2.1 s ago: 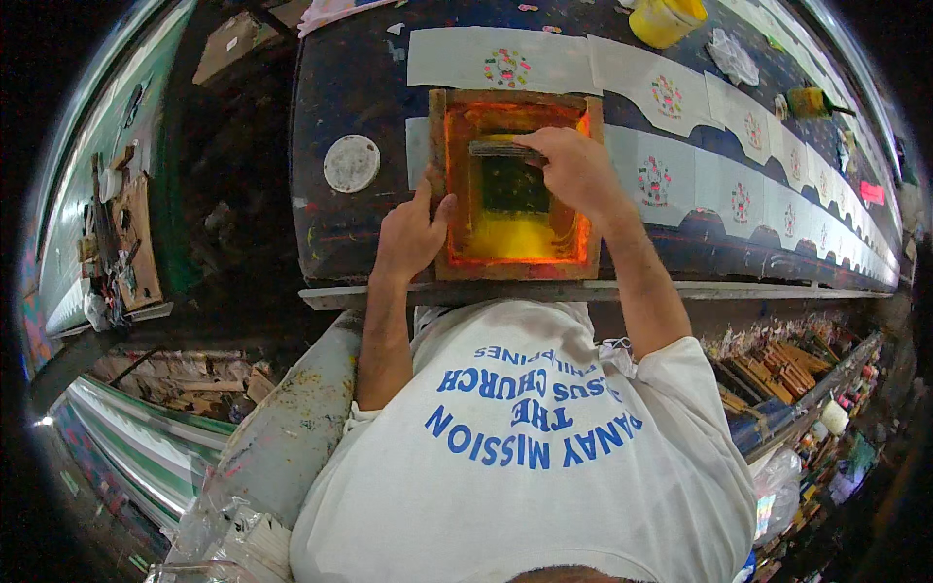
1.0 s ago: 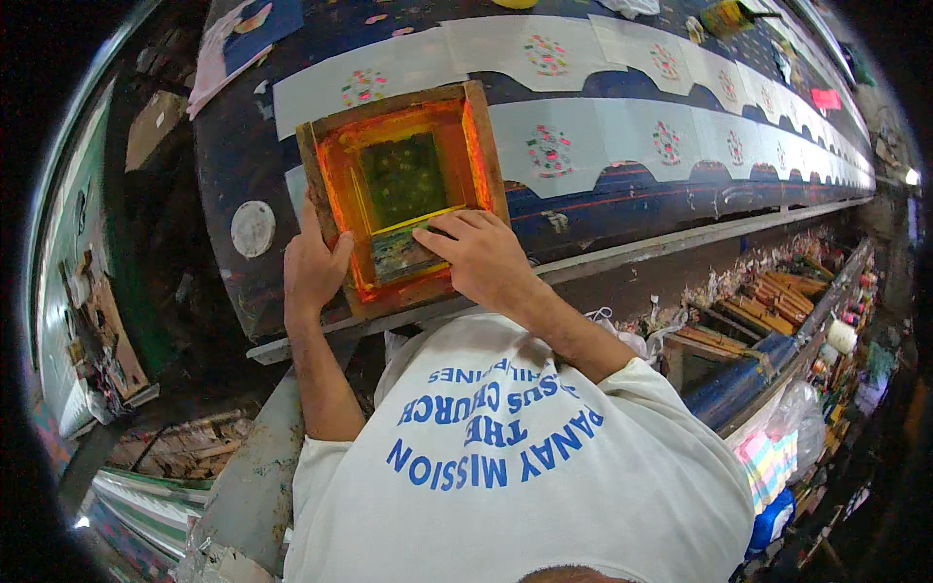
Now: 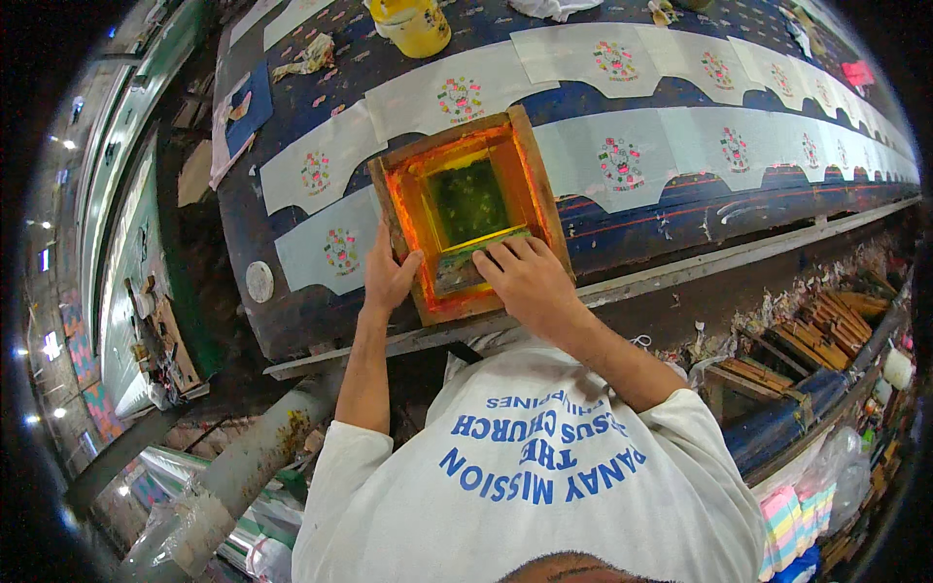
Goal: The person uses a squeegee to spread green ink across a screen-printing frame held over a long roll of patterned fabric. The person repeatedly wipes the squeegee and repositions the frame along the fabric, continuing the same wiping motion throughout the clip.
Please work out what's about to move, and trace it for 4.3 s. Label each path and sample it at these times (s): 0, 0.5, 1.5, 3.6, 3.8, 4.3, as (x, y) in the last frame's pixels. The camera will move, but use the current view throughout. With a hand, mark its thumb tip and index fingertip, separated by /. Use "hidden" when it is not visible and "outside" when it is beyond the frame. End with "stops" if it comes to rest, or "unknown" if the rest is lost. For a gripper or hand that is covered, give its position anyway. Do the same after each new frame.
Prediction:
wooden screen-printing frame: (471, 213) (477, 215) (481, 212) (622, 188) (622, 189) (625, 172)
ink-stained squeegee: (481, 262) (476, 230) (489, 257) (628, 177) (636, 219) (650, 221)
left hand: (418, 249)/(388, 207) (429, 250)/(392, 207) (431, 249)/(398, 205) (578, 216)/(531, 172) (577, 213)/(528, 175) (581, 200)/(542, 154)
right hand: (500, 281)/(482, 254) (507, 242)/(486, 222) (521, 275)/(495, 247) (665, 185)/(639, 165) (671, 229)/(645, 206) (676, 237)/(659, 208)

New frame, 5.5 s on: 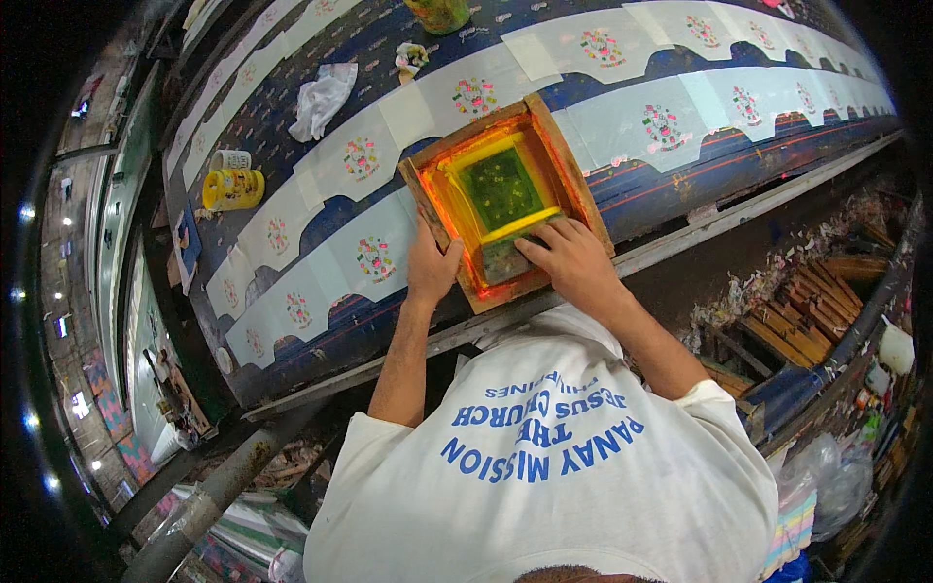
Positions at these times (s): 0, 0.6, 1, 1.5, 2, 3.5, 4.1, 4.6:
wooden screen-printing frame: (506, 201) (512, 203) (509, 202) (632, 147) (642, 150) (653, 143) (715, 122) (716, 122)
ink-stained squeegee: (520, 252) (482, 166) (524, 239) (659, 184) (677, 179) (679, 183) (748, 157) (761, 153)
left hand: (458, 239)/(421, 202) (472, 237)/(429, 210) (470, 239)/(424, 209) (591, 181)/(542, 136) (603, 180)/(561, 139) (621, 171)/(572, 139) (688, 145)/(647, 100) (697, 142)/(660, 99)
right hand: (544, 258)/(519, 237) (516, 164)/(493, 153) (557, 249)/(531, 226) (682, 206)/(663, 174) (696, 201)/(679, 172) (703, 191)/(682, 170) (762, 175)/(751, 151) (771, 166)/(760, 150)

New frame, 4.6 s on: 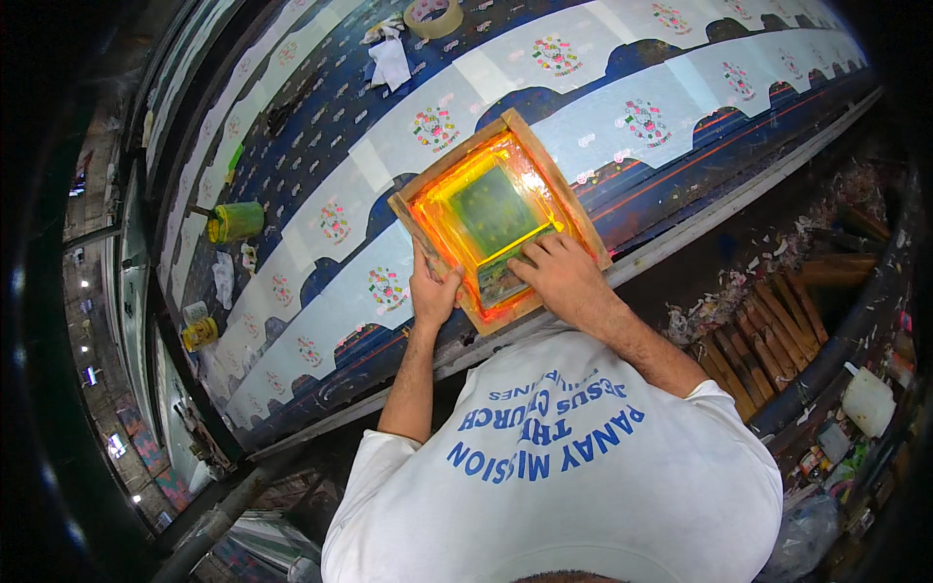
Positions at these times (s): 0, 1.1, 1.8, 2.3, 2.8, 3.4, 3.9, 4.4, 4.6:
wooden screen-printing frame: (500, 219) (505, 216) (508, 219) (619, 150) (635, 142) (637, 139) (647, 138) (644, 135) (681, 113)
ink-stained squeegee: (516, 268) (470, 181) (525, 264) (651, 192) (671, 179) (655, 155) (631, 104) (677, 173) (717, 150)
left hand: (457, 266)/(415, 231) (469, 260)/(426, 226) (469, 262)/(422, 228) (581, 194)/(521, 157) (600, 177)/(545, 143) (605, 179)/(548, 140) (616, 174)/(558, 135) (619, 173)/(557, 135) (656, 147)/(596, 106)
right hand: (534, 280)/(517, 263) (490, 174)/(473, 165) (562, 275)/(528, 254) (676, 203)/(655, 183) (692, 191)/(672, 169) (682, 163)/(659, 146) (659, 106)/(637, 96) (709, 184)/(683, 162) (741, 160)/(720, 139)

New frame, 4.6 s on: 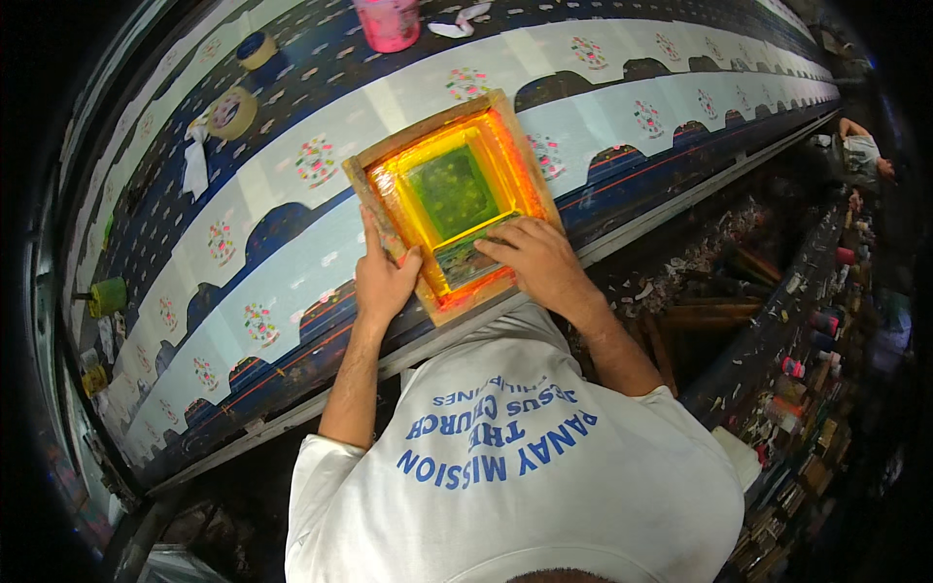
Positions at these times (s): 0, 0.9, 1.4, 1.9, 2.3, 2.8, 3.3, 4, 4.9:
wooden screen-printing frame: (456, 204) (523, 177) (535, 172) (536, 174) (571, 150) (627, 135) (625, 135) (632, 134) (683, 118)
ink-stained squeegee: (477, 255) (567, 223) (523, 130) (559, 202) (610, 189) (663, 167) (663, 174) (625, 96) (715, 145)
left hand: (416, 249)/(358, 209) (485, 215)/(433, 173) (497, 208)/(441, 169) (500, 208)/(444, 168) (539, 186)/(485, 144) (603, 158)/(564, 119) (599, 159)/(560, 118) (603, 157)/(561, 117) (669, 138)/(631, 99)
right hand: (510, 263)/(482, 243) (588, 231)/(568, 214) (555, 131)/(529, 117) (591, 205)/(564, 189) (634, 196)/(612, 179) (677, 177)/(665, 158) (677, 181)/(663, 167) (645, 101)/(626, 88) (725, 151)/(714, 139)

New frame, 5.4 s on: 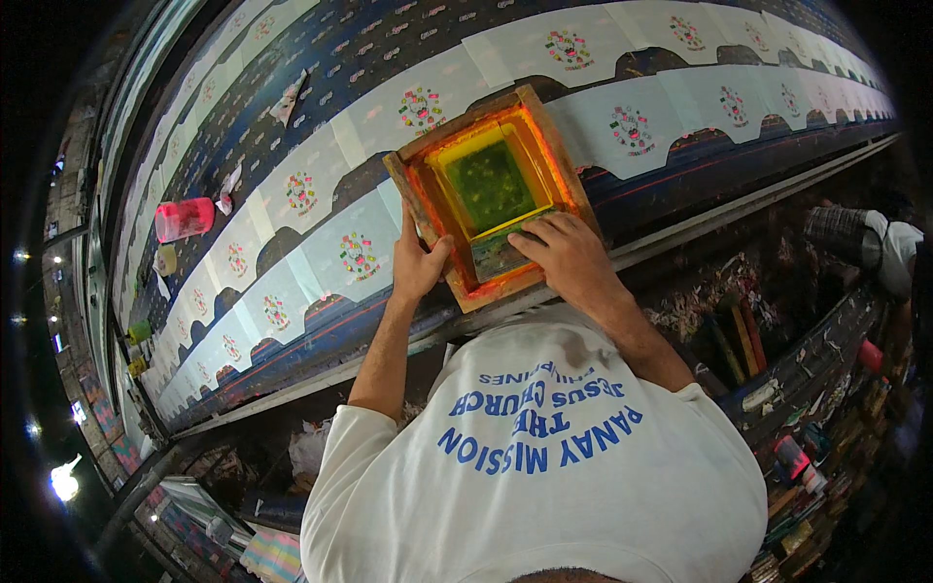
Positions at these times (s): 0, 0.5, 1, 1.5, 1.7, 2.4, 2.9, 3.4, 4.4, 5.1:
wooden screen-printing frame: (494, 195) (494, 195) (500, 198) (518, 182) (588, 152) (614, 146) (621, 147) (626, 147) (630, 145) (711, 121)
ink-stained squeegee: (512, 248) (483, 188) (484, 178) (539, 230) (612, 200) (645, 171) (595, 103) (644, 199) (651, 178) (743, 158)
left hand: (445, 238)/(406, 198) (450, 238)/(402, 195) (457, 238)/(406, 198) (476, 225)/(420, 181) (545, 193)/(488, 143) (575, 179)/(525, 133) (581, 178)/(532, 127) (577, 159)/(532, 133) (594, 163)/(537, 130) (683, 139)/(636, 94)
right hand: (542, 257)/(515, 238) (514, 192)/(488, 175) (518, 178)/(490, 165) (572, 239)/(545, 216) (641, 211)/(618, 188) (669, 176)/(650, 160) (629, 104)/(602, 89) (666, 199)/(645, 186) (684, 188)/(657, 171) (760, 167)/(743, 149)

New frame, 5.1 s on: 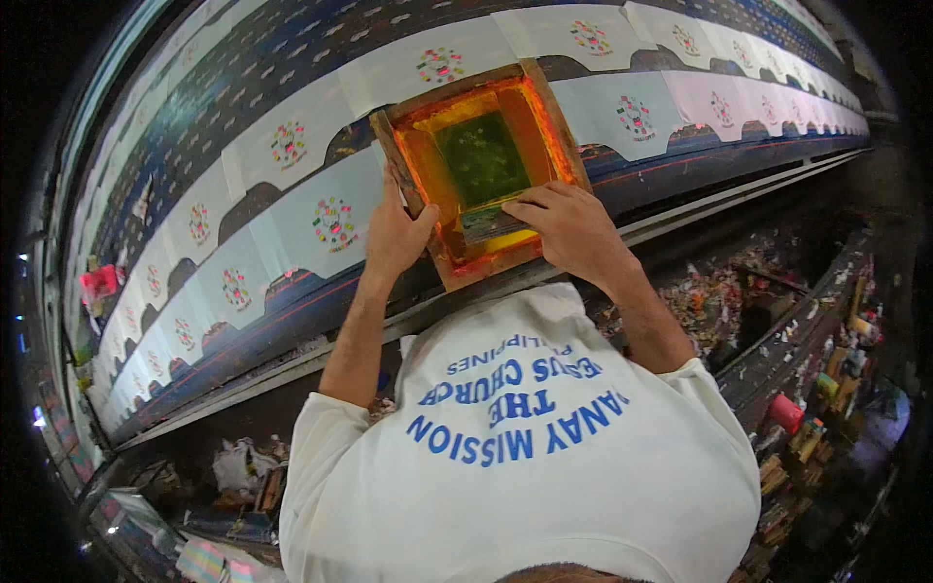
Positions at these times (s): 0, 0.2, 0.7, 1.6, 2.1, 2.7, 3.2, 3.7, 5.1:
wooden screen-printing frame: (481, 171) (493, 165) (493, 168) (501, 167) (583, 134) (607, 132) (613, 133) (625, 136) (704, 122)
ink-stained squeegee: (501, 219) (511, 218) (520, 230) (506, 182) (612, 183) (646, 172) (625, 104) (639, 133) (735, 165)
left hand: (425, 204)/(374, 160) (441, 201)/(400, 152) (440, 203)/(397, 155) (448, 202)/(398, 152) (537, 164)/(495, 110) (575, 155)/(537, 109) (578, 157)/(538, 114) (590, 162)/(539, 115) (686, 135)/(665, 105)
right hand: (532, 227)/(503, 206) (548, 231)/(522, 206) (552, 231)/(526, 211) (540, 187)/(512, 168) (636, 195)/(617, 172) (665, 188)/(650, 162) (647, 116)/(631, 95) (663, 140)/(644, 122) (746, 174)/(738, 156)

